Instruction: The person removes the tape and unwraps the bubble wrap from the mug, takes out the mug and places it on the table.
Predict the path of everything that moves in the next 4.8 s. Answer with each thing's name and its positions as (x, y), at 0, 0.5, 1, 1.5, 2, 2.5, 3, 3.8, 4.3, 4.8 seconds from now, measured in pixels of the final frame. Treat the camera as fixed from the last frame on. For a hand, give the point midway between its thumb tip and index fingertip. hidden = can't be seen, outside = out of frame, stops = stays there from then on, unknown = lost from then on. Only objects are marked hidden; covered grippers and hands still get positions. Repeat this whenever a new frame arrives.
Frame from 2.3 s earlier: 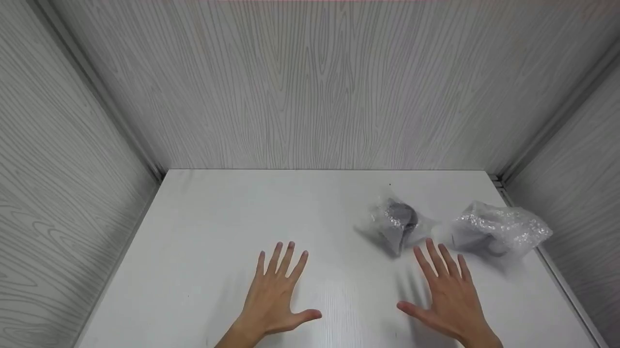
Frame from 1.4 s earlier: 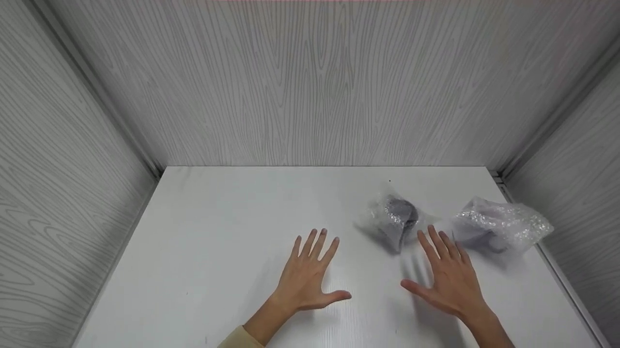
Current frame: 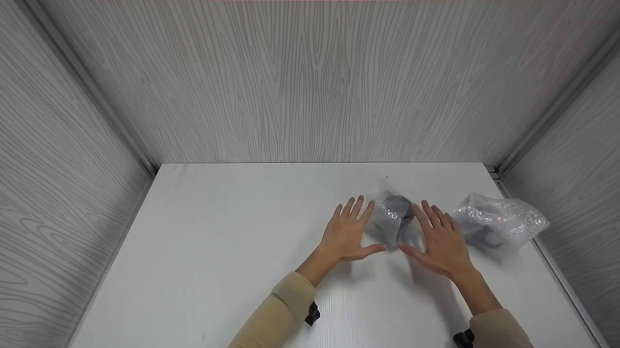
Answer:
black mug: (395, 215) (395, 215) (395, 215) (395, 215) (395, 216) (394, 215) (392, 216) (389, 221) (386, 223) (382, 226)
bubble wrap sheet: (392, 217) (392, 217) (392, 217) (393, 217) (393, 217) (392, 216) (390, 217) (386, 221) (383, 223) (378, 225)
left hand: (375, 219) (377, 213) (380, 209) (387, 209) (384, 210) (384, 210) (381, 212) (376, 216) (372, 219) (367, 223)
right hand: (402, 220) (401, 214) (399, 214) (399, 213) (398, 212) (398, 212) (396, 213) (392, 218) (387, 220) (384, 223)

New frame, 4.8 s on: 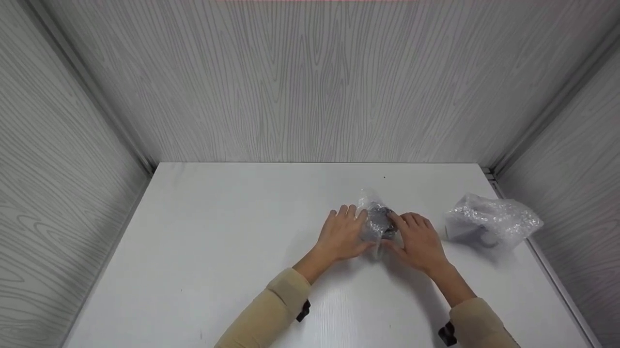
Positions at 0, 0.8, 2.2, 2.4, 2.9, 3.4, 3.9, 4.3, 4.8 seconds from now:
black mug: (379, 225) (372, 229) (361, 238) (359, 240) (355, 244) (352, 247) stops
bubble wrap sheet: (375, 224) (368, 229) (356, 239) (354, 241) (350, 244) (346, 247) (343, 249) stops
left hand: (365, 223) (358, 228) (345, 239) (342, 241) (339, 245) (335, 248) (333, 250) (325, 247) (321, 246)
right hand: (381, 222) (375, 227) (363, 236) (361, 238) (357, 242) (353, 245) stops

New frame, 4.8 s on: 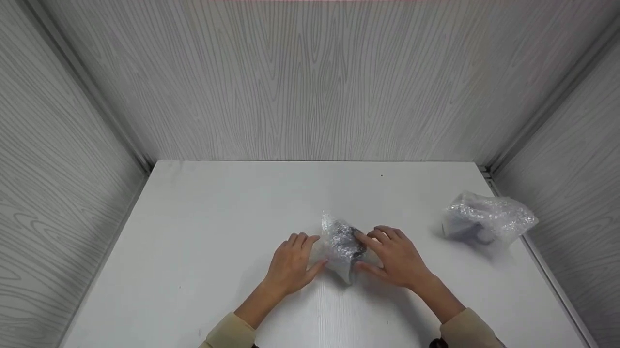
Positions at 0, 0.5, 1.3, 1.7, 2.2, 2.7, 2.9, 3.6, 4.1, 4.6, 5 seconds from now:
left hand: (318, 244) (322, 247) (322, 250) (322, 250) (323, 252) (325, 257) (328, 259) (335, 270) (333, 268) (326, 256) (332, 252)
right hand: (352, 244) (352, 241) (336, 248) (336, 250) (341, 249) (345, 248) (347, 247) (352, 247) (356, 249) (363, 255) (359, 256)

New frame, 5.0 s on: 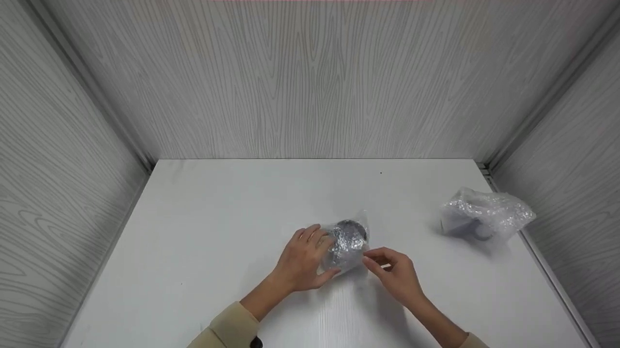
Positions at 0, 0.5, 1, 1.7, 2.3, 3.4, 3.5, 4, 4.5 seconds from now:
right hand: (359, 252) (355, 255) (353, 253) (350, 254) stops

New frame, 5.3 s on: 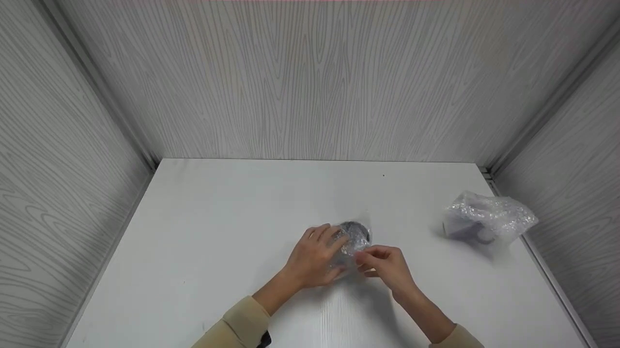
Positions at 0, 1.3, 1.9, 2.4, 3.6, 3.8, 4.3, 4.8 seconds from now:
bubble wrap sheet: (350, 245) (344, 243) (343, 242) (342, 240) (341, 233) (341, 232) stops
left hand: (343, 247) (341, 261) stops
right hand: (351, 251) (351, 247) (352, 239) (352, 227) (346, 195) (344, 193) (338, 184) (337, 178)

